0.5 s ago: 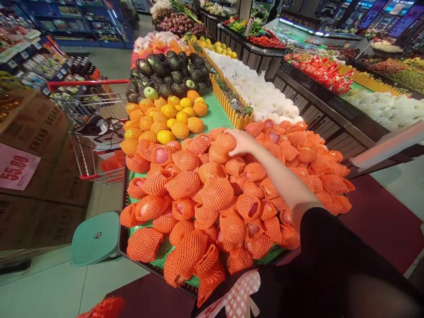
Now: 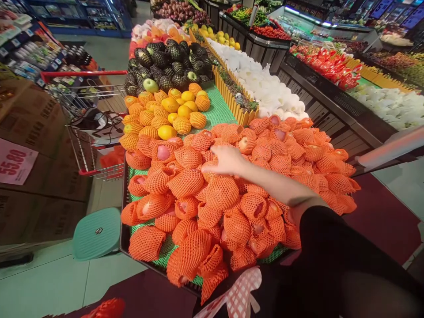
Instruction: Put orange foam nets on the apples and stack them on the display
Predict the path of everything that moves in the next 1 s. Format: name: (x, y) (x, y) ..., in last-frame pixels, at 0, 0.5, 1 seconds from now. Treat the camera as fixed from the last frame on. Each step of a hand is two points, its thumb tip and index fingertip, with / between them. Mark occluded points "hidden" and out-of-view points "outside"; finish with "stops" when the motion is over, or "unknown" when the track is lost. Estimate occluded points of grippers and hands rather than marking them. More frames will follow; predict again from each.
right hand: (206, 172)/(210, 154) (237, 186)/(238, 165) (219, 207)/(219, 169)

